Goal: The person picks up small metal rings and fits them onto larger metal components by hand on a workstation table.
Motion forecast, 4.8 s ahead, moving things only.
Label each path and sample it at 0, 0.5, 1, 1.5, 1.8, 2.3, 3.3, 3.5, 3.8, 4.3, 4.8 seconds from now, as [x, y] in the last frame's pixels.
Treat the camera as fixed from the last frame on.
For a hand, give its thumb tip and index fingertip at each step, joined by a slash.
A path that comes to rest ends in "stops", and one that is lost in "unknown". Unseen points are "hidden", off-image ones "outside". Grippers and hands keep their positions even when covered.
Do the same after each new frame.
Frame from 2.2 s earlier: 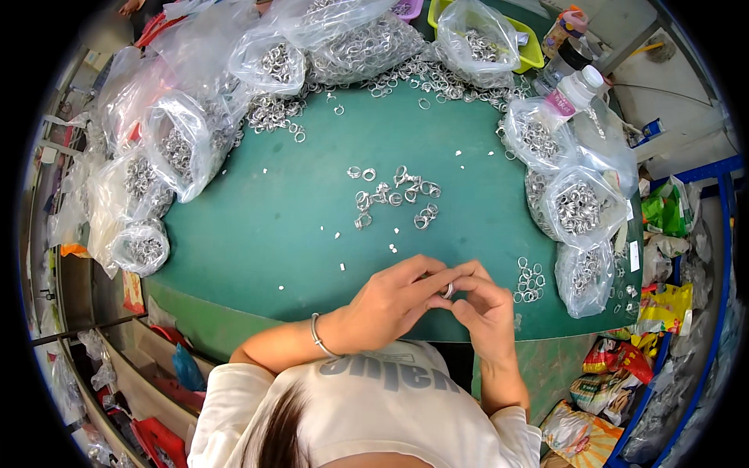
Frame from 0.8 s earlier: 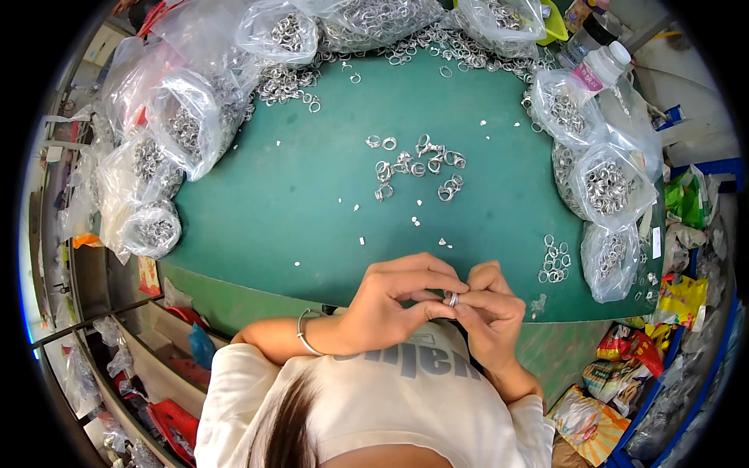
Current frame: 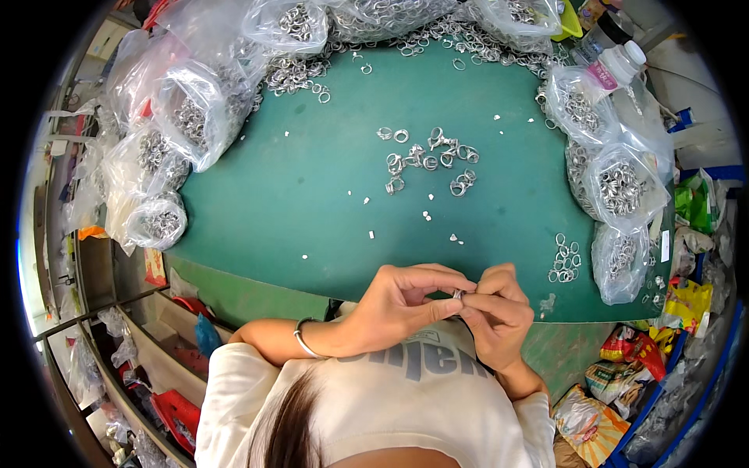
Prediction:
silver ring with a small setting: [456, 295] [395, 239] [362, 200] [353, 200] stops
silver band ring: [461, 295] [504, 231] [492, 221] stops
interlocked ornate silver rings: [394, 185] [394, 185] [394, 185] [415, 202] [413, 214] [405, 238] [402, 240] [398, 241] [395, 246] [383, 249] [384, 249]
left hand: [454, 300]/[471, 288] [399, 243]/[416, 234] [362, 202]/[366, 192] [421, 222]/[420, 197] [413, 233]/[419, 201] [407, 253]/[411, 218] [413, 258]/[414, 229] [405, 254]/[409, 228] [396, 253]/[399, 235] [390, 252]/[395, 241] [396, 258]/[405, 233]
right hand: [454, 309]/[459, 300] [500, 246]/[504, 237] [414, 191]/[418, 177] [430, 208]/[433, 206] [432, 233]/[433, 217] [428, 249]/[430, 241] [433, 240]/[422, 223] [425, 247]/[419, 228] [419, 257]/[413, 232] [413, 256]/[402, 238] [424, 249]/[411, 232]

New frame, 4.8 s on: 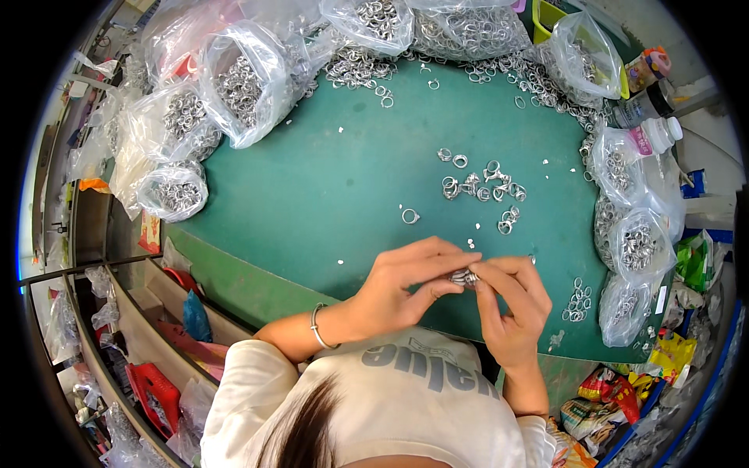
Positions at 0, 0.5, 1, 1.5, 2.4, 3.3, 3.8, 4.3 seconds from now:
interlocked ornate silver rings: [465, 277] [473, 277] [460, 274] [471, 285] [412, 218] [416, 198] [418, 186] [418, 186]
nested thick silver rings: [460, 160] [460, 160] [460, 160] [460, 160] [460, 160] [475, 193] [467, 245] [459, 279]
left hand: [457, 283]/[472, 262] [452, 285]/[474, 263] [455, 284]/[463, 269] [458, 299]/[466, 272] [410, 227]/[415, 210] [466, 206]/[478, 184] [467, 253]/[474, 231] [461, 290]/[469, 272]
right hand: [482, 279]/[478, 262] [474, 278]/[474, 258] [474, 278]/[471, 258] [472, 287]/[474, 271] [494, 250]/[489, 233] [480, 202]/[479, 196] [474, 256]/[477, 239] [468, 289]/[468, 269]

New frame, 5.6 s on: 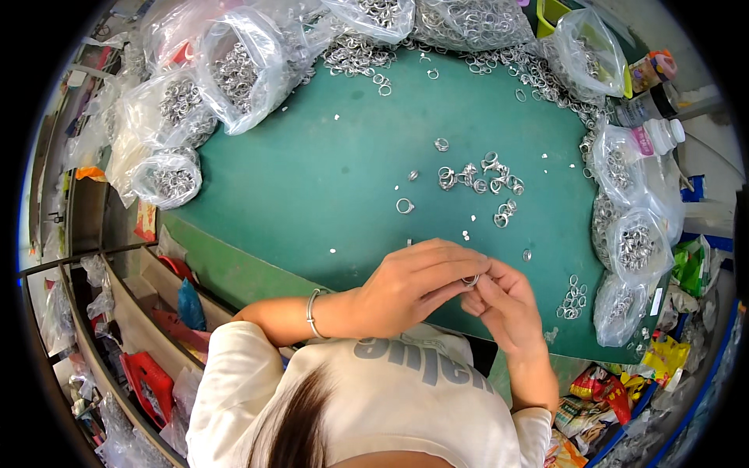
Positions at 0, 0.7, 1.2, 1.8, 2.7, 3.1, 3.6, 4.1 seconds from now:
nested thick silver rings: [470, 280] [461, 292] [453, 306] [457, 300] [443, 242] [445, 145] [459, 139] [459, 139]
tangle of large silver rings: [490, 161] [490, 161] [490, 161] [490, 161] [490, 161] [493, 161] [504, 197] [494, 227]
left hand: [462, 289]/[485, 264] [453, 305]/[478, 279] [439, 311]/[472, 296] [443, 305]/[475, 291] [438, 244]/[455, 232] [445, 134]/[453, 125] [491, 213]/[493, 205] [478, 233]/[477, 240]
right hand: [479, 274]/[468, 274] [464, 294]/[462, 291] [459, 307]/[455, 309] [455, 303]/[457, 304] [493, 258]/[493, 247] [498, 159]/[508, 155] [507, 192]/[502, 195] [495, 227]/[488, 238]

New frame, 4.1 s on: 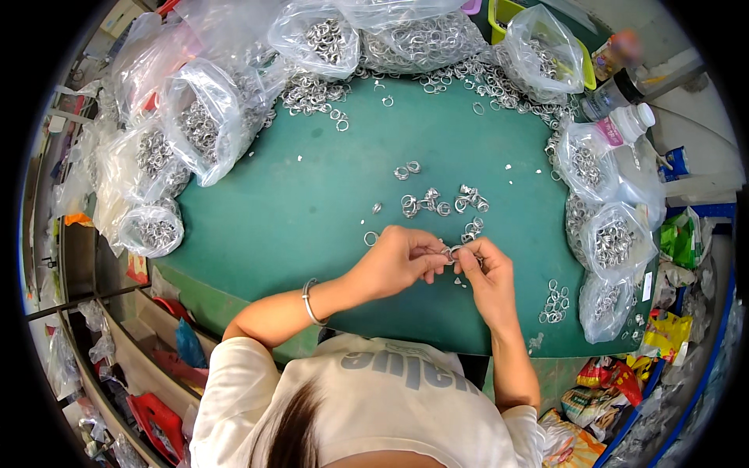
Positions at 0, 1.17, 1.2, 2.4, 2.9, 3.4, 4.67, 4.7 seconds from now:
tangle of large silver rings: [454, 253] [631, 326] [631, 326] hidden hidden hidden hidden hidden
linked silver ring cluster: hidden hidden hidden hidden [472, 232] [466, 253] [456, 303] [455, 306]
left hand: [444, 257]/[445, 263] [452, 220]/[461, 202] [451, 219]/[461, 201] [434, 202]/[440, 180] [461, 246]/[473, 219] [459, 258]/[461, 254] [453, 295]/[454, 301] [453, 295]/[454, 303]
right hand: [460, 248]/[455, 259] [617, 307]/[621, 306] [614, 311]/[619, 309] [500, 240]/[508, 226] [478, 240]/[477, 228] [475, 254]/[476, 250] [446, 310]/[465, 304] [445, 312]/[466, 306]

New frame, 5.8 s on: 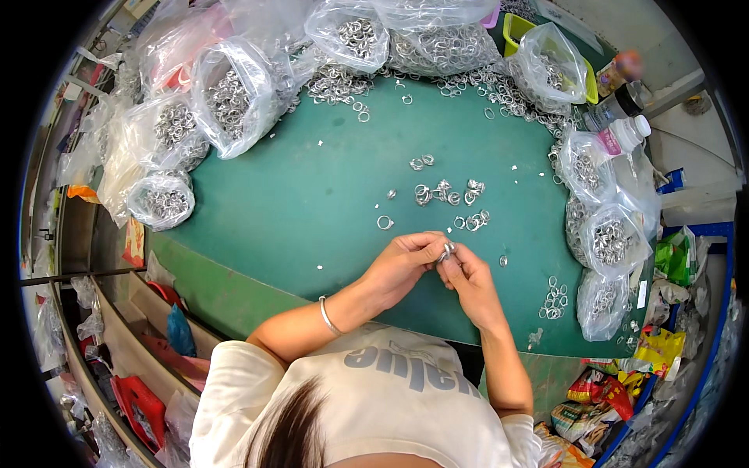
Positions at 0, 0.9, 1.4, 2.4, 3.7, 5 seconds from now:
linked silver ring cluster: [447, 250] [446, 270] [443, 273] hidden hidden hidden
bunch of thin silver rings: [473, 221] [473, 221] [473, 221] [473, 221] [497, 233] [498, 232]
left hand: [441, 242]/[450, 248] [436, 267]/[432, 268] [435, 266]/[436, 275] [442, 200]/[450, 181] [452, 226]/[470, 202] [451, 188]/[472, 173]
right hand: [443, 255]/[432, 261] [445, 277]/[454, 289] [444, 283]/[455, 287] [504, 247]/[507, 229] [492, 242]/[499, 225] [492, 236]/[500, 221]

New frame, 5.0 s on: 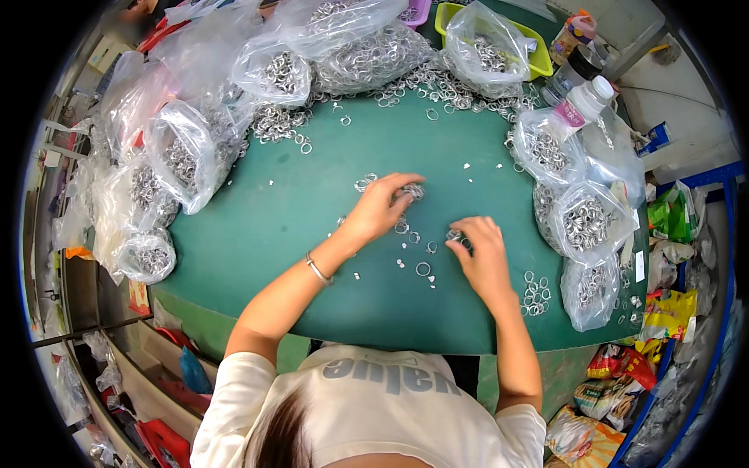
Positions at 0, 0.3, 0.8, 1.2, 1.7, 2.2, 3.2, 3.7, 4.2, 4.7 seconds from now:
bunch of thin silver rings: [456, 238] [495, 235] [484, 248] hidden hidden hidden hidden hidden hidden hidden
chunky silver ring cluster: [412, 192] [415, 200] [418, 215] [419, 220] [428, 204] [422, 276] [399, 323] [387, 327] [381, 347] [379, 350]
left hand: [403, 200]/[422, 181] [396, 202]/[426, 187] [415, 206]/[428, 196] [420, 231]/[425, 207] [418, 208]/[424, 195] [411, 282]/[425, 248] [390, 323]/[400, 304] [381, 331]/[389, 318] [378, 350]/[378, 343] [372, 351]/[374, 343]
right hand: [453, 242]/[457, 226] [492, 233]/[484, 218] [477, 248]/[481, 243] [433, 218]/[436, 200] [431, 218]/[438, 203] [422, 280]/[432, 265] [410, 318]/[404, 324] [397, 326]/[395, 313] [400, 340]/[400, 340] [386, 343]/[392, 338]

